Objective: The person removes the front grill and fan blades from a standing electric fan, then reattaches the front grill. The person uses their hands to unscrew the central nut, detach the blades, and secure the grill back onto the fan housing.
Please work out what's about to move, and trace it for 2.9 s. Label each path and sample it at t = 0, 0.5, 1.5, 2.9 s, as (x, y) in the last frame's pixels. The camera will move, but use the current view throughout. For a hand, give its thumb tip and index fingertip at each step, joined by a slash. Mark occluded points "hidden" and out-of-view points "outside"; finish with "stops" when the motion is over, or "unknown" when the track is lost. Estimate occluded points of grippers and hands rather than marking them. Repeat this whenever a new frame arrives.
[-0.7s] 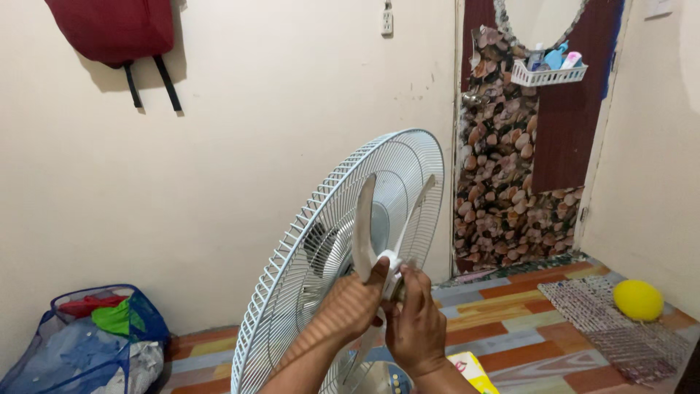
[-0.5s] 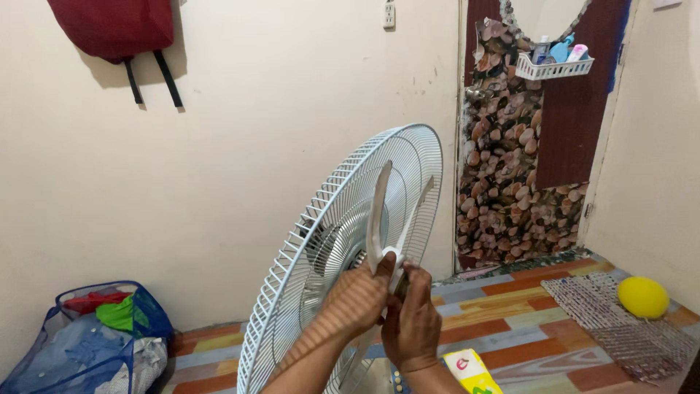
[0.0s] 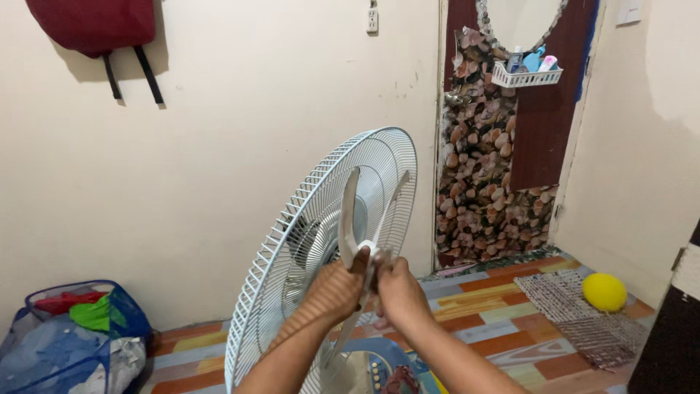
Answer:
right hand: (382, 259)/(388, 271) (371, 274)/(385, 264) (368, 273)/(384, 265) (387, 256)/(386, 265)

